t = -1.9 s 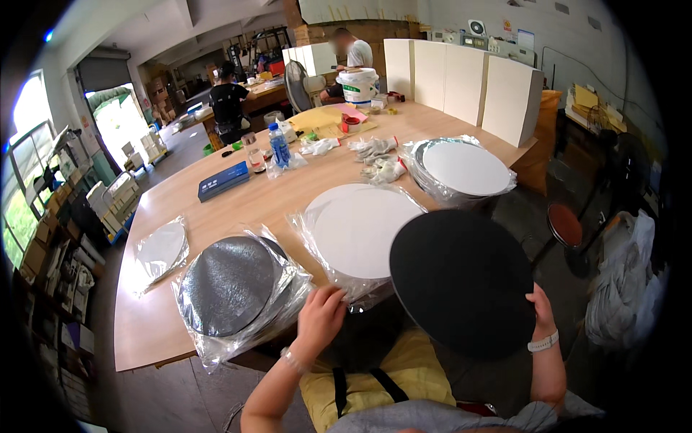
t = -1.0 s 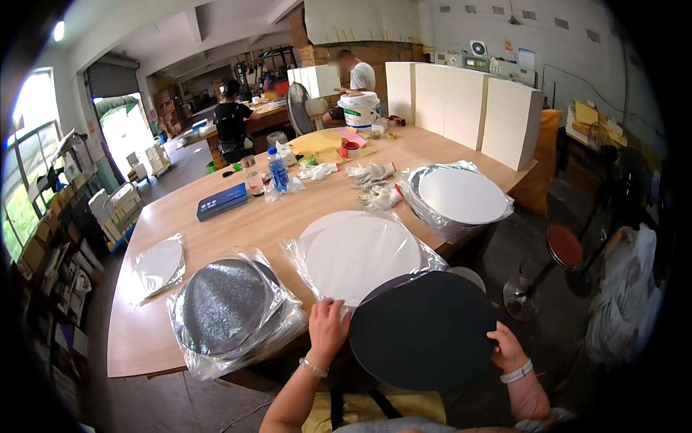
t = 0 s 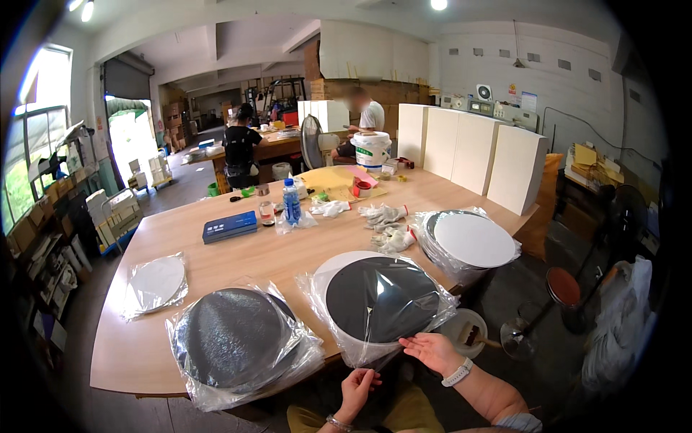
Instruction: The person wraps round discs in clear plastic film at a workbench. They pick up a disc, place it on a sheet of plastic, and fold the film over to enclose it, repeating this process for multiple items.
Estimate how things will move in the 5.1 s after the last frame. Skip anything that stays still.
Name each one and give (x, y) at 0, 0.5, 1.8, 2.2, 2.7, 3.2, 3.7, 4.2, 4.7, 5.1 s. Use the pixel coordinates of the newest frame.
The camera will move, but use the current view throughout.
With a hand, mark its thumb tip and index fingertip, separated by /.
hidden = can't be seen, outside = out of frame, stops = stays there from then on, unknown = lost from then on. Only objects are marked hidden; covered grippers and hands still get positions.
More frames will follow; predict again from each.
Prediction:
black round disc: (382, 299) (386, 293) (417, 284) (410, 287) (397, 291) (370, 295) stops
white round disc: (475, 239) (475, 239) (475, 239) (475, 239) (475, 239) (475, 239) (480, 240) (418, 240) (408, 257) (332, 379)
clear plastic bag with white disc: (381, 303) (389, 292) (426, 282) (418, 284) (405, 289) (367, 307) stops
left hand: (370, 371)/(374, 373) (368, 377)/(367, 382) (342, 359)/(336, 363) (341, 357)/(331, 356) (334, 347)/(325, 326) (346, 353)/(333, 333) (282, 387)/(284, 377) (237, 359)/(238, 353) (249, 391)/(245, 382) (237, 391)/(240, 377)
right hand: (417, 336)/(414, 337) (440, 335)/(433, 326) (447, 308)/(450, 309) (442, 309)/(444, 306) (424, 284)/(421, 284) (476, 286)/(474, 281) (503, 250)/(501, 249) (466, 264)/(464, 259) (465, 268)/(459, 259) (399, 348)/(384, 343)

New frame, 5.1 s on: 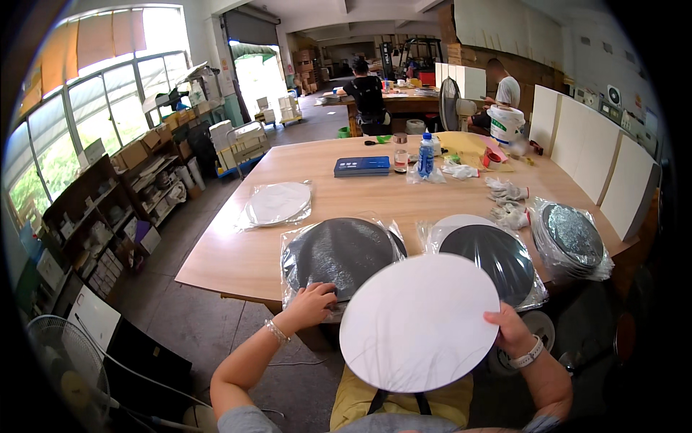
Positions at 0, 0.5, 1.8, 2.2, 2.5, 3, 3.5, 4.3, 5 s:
white round disc: (419, 323) (405, 347) (486, 339) (512, 336) (508, 329) (451, 324) (437, 334) (432, 342) (415, 341)
shiny dark gray disc in clear plastic bag: (339, 257) (337, 257) (346, 257) (352, 255) (355, 256) (352, 260) (348, 261) (346, 262) (348, 254)
left hand: (327, 311)/(335, 299) (332, 299)/(349, 282) (371, 299)/(372, 296) (395, 289)/(408, 279) (392, 297)/(400, 287) (352, 320)/(360, 311) (346, 309)/(356, 290) (337, 309)/(352, 293) (340, 290)/(360, 260)
right hand: (487, 313)/(475, 305) (476, 339)/(465, 334) (558, 342)/(548, 325) (579, 343)/(570, 324) (569, 337)/(560, 320) (509, 317)/(498, 308) (503, 329)/(491, 320) (500, 334)/(489, 325) (485, 330)/(474, 324)

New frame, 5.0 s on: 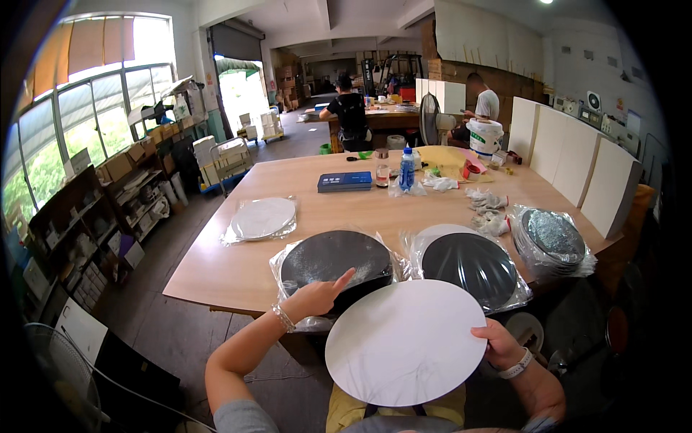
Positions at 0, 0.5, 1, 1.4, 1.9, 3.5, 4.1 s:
white round disc: (405, 342) (403, 320) (393, 333) (379, 335) hidden hidden hidden
shiny dark gray disc in clear plastic bag: (336, 263) (333, 268) (332, 271) (335, 275) (332, 279) stops
left hand: (329, 299)/(348, 270) (318, 332)/(298, 303) (329, 336)/(330, 333) (364, 343)/(361, 335) (357, 344)/(364, 346) (282, 327)/(270, 311) (292, 355)/(287, 356)
right hand: (473, 328)/(462, 325) (466, 323)/(462, 325) (455, 336)/(451, 336) (427, 347)/(426, 348) (358, 318)/(349, 324) (397, 271)/(387, 261) (409, 296)/(410, 290)

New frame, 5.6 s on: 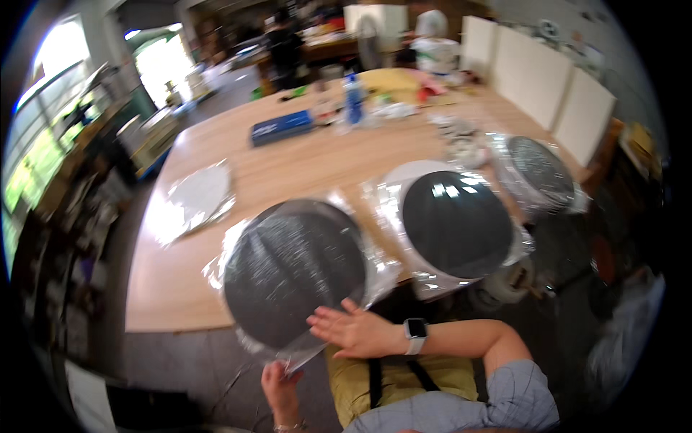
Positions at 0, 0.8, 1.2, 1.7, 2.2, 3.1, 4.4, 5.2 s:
shiny dark gray disc in clear plastic bag: (294, 278) (331, 292) (417, 214) (459, 220) (457, 222) (548, 142) (538, 168) (538, 168)
left hand: (273, 363)/(279, 365) (300, 334)/(307, 333) (354, 290)/(361, 289) (463, 286)/(469, 266) (464, 274)/(468, 261) (414, 348)/(405, 324) (448, 253)/(450, 245) (454, 288)/(455, 252)
right hand: (339, 356)/(317, 328) (395, 295)/(386, 293) (481, 241)/(476, 231) (495, 236)/(490, 241) (495, 277)/(482, 282) (569, 181)/(567, 179) (466, 272)/(467, 267) (502, 291)/(502, 269)

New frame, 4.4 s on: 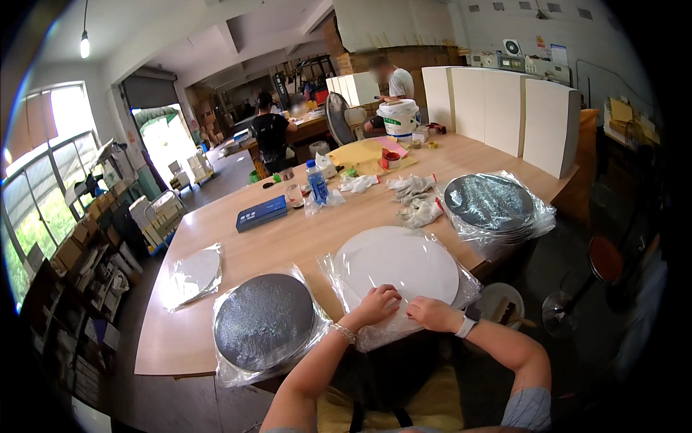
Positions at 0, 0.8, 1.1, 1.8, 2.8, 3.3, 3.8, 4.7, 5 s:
white disc in clear plastic bag: (401, 281) (402, 287) (402, 286) (406, 286) (406, 286) (426, 281) (431, 278) stops
left hand: (397, 307)/(400, 299) (405, 337)/(405, 305) (403, 334)/(403, 303) (406, 327)/(407, 299) (401, 341)/(409, 334) (432, 331)/(432, 313) (420, 325)/(428, 316) (415, 329)/(426, 316) (420, 331)/(426, 317)
right hand: (411, 321)/(413, 317) (451, 333)/(447, 313) (468, 344)/(472, 326) (393, 377)/(395, 370) (447, 342)/(446, 336) (447, 330)/(449, 311) (455, 327)/(455, 308) stops

